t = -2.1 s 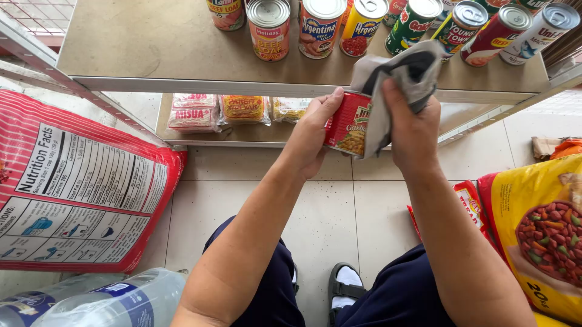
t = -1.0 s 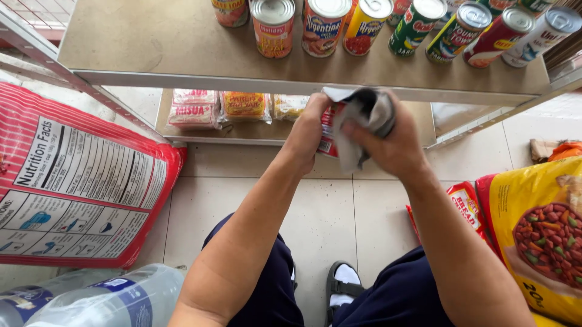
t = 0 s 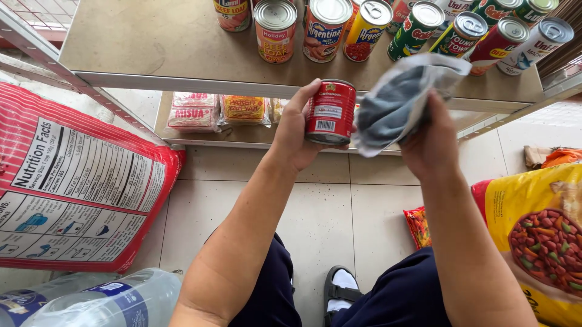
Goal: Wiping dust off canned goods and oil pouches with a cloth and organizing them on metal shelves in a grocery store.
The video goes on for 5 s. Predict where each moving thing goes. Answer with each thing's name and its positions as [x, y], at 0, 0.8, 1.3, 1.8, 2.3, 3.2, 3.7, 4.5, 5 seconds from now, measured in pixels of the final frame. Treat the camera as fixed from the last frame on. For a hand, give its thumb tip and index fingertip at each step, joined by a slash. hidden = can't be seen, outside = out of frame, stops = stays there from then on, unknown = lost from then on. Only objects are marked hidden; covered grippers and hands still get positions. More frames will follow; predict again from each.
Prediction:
small red garbanzos can: [330, 113] [345, 131] [349, 120] [339, 119] [342, 129] [339, 114] [343, 124] [353, 117] [343, 114]
gray and white cloth: [403, 102] [385, 98] [405, 104] [368, 121] [379, 112] [402, 107] [381, 102] [405, 92] [397, 81]
left hand: [314, 81]/[346, 94] [341, 98]/[352, 106] [346, 96]/[360, 99] [335, 91]/[353, 96] [340, 98]/[349, 107] [326, 86]/[353, 95] [342, 98]/[349, 104] [347, 98]/[359, 102] [325, 85]/[352, 90]
right hand: [435, 90]/[413, 80] [369, 104]/[374, 94] [430, 80]/[401, 75] [353, 135]/[365, 95] [363, 111]/[369, 104] [431, 89]/[407, 84] [367, 113]/[373, 96] [416, 82]/[400, 76] [402, 96]/[393, 78]

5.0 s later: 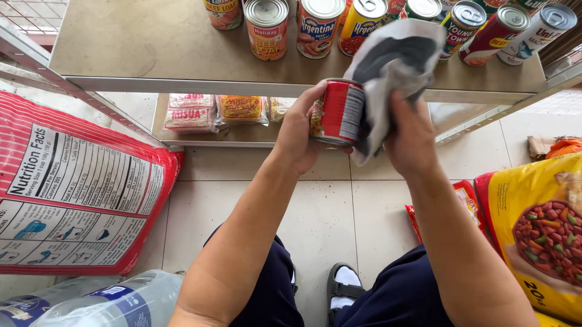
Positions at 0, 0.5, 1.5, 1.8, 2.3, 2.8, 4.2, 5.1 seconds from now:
small red garbanzos can: [338, 113] [333, 122] [327, 115] [333, 113] [342, 131] [358, 127] [351, 128] [349, 132]
gray and white cloth: [393, 77] [364, 110] [400, 98] [355, 118] [375, 92] [397, 71] [382, 90] [380, 95]
left hand: [319, 83]/[347, 87] [328, 93]/[347, 92] [309, 81]/[344, 94] [324, 92]/[348, 94] [335, 91]/[352, 102] [346, 95]/[359, 102] [351, 96]/[354, 106] [336, 93]/[352, 109]
right hand: [398, 92]/[389, 74] [346, 127]/[364, 86] [436, 80]/[408, 71] [340, 136]/[359, 87] [360, 99]/[369, 87] [404, 72]/[388, 70] [375, 93]/[378, 88] [361, 110]/[371, 87]

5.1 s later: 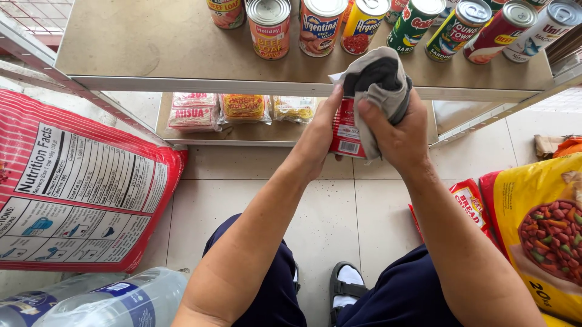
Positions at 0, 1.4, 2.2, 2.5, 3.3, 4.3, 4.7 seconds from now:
small red garbanzos can: [349, 129] [330, 125] [342, 123] [322, 103] [239, 74] [210, 21] [216, 17]
gray and white cloth: [379, 91] [359, 109] [372, 86] [396, 97] [406, 98] [362, 98] [355, 101]
left hand: [335, 90]/[351, 106] [317, 82]/[349, 91] [330, 80]/[346, 101] [311, 75]/[324, 76] [210, 58]/[233, 50] [229, 32]/outside [226, 31]/outside
right hand: [360, 107]/[370, 84] [340, 132]/[355, 87] [361, 87]/[364, 81] [434, 71]/[399, 65] [416, 80]/[410, 72] [358, 93]/[357, 86] [348, 95]/[352, 85]

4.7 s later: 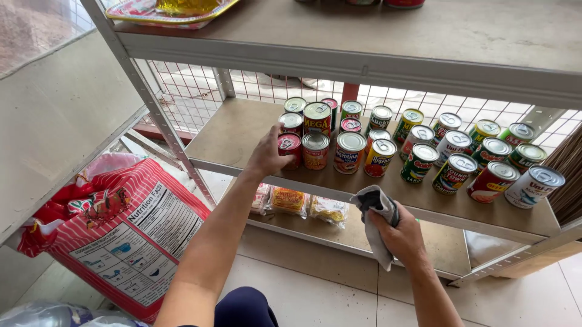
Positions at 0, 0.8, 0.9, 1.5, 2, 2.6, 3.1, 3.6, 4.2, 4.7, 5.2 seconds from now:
small red garbanzos can: [289, 150] hidden hidden hidden [294, 163] stops
gray and white cloth: [376, 218] [345, 212] [341, 213] [347, 216] [342, 229] [423, 215] [382, 231] [394, 228] [423, 236] [395, 219] [392, 218]
red and yellow cream corn can: hidden outside outside outside [343, 118] [372, 228] [360, 255] [366, 249] [352, 217] [366, 244] [366, 246]
left hand: [293, 158]/[281, 124] outside outside outside [292, 88]/[330, 75] [357, 200]/[380, 208] [363, 207]/[385, 224] [358, 211]/[382, 231] [336, 194]/[365, 202] [356, 202]/[384, 219] [362, 205]/[387, 222]
right hand: [371, 212]/[376, 207] [344, 225]/[349, 209] [343, 227]/[348, 213] [346, 221]/[352, 210] [338, 232]/[343, 222] [436, 221]/[417, 207] [368, 231]/[393, 208] [383, 220]/[395, 211] [460, 231]/[433, 212] [373, 227]/[393, 204] [382, 215]/[403, 205]

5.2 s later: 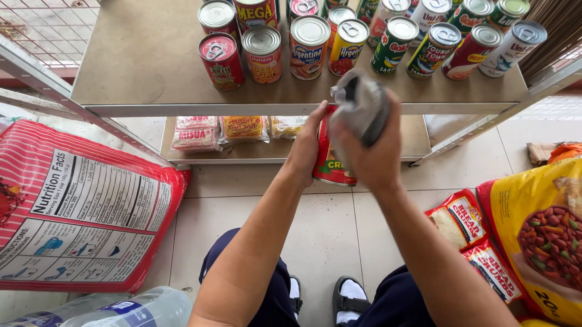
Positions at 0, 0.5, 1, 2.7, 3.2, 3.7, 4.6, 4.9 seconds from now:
gray and white cloth: [360, 111] [389, 116] [364, 105] [314, 104] [317, 107] [335, 120] [338, 111] [379, 104]
red and yellow cream corn can: [333, 150] [324, 127] [319, 128] [283, 117] [284, 119] [304, 126] [315, 142] [310, 115]
left hand: [321, 103]/[353, 115] [300, 95]/[339, 103] [299, 96]/[333, 101] [283, 101]/[305, 91] [291, 105]/[308, 95] [310, 115]/[325, 99] [290, 95]/[333, 103] [280, 96]/[318, 93]
right hand: [348, 109]/[372, 89] [425, 89]/[398, 81] [374, 114]/[385, 87] unknown

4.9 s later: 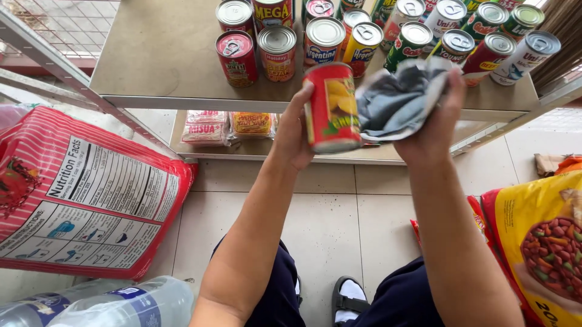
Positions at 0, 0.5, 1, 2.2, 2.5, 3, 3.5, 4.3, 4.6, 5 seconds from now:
gray and white cloth: [403, 102] [343, 116] [346, 113] [345, 121] [355, 115] [401, 94] [424, 103] [382, 96] [395, 90] [397, 88]
red and yellow cream corn can: [331, 108] [320, 140] [325, 149] [316, 119] [329, 126] [357, 142] [347, 122] [347, 131] [355, 133] [358, 134]
left hand: [303, 86]/[340, 86] [314, 97]/[340, 93] [320, 102]/[347, 100] [308, 88]/[347, 87] [322, 97]/[350, 97] [349, 106]/[366, 109] [327, 98]/[356, 103] [342, 103]/[349, 99] [345, 105]/[353, 102] [347, 104]/[355, 105]
right hand: [453, 69]/[425, 75] [339, 127]/[366, 69] [335, 130]/[361, 74] [351, 123]/[375, 79] [335, 133]/[359, 76] [377, 91]/[403, 75] [467, 71]/[437, 60] [360, 107]/[394, 69] [358, 112]/[391, 74] [362, 105]/[398, 73]

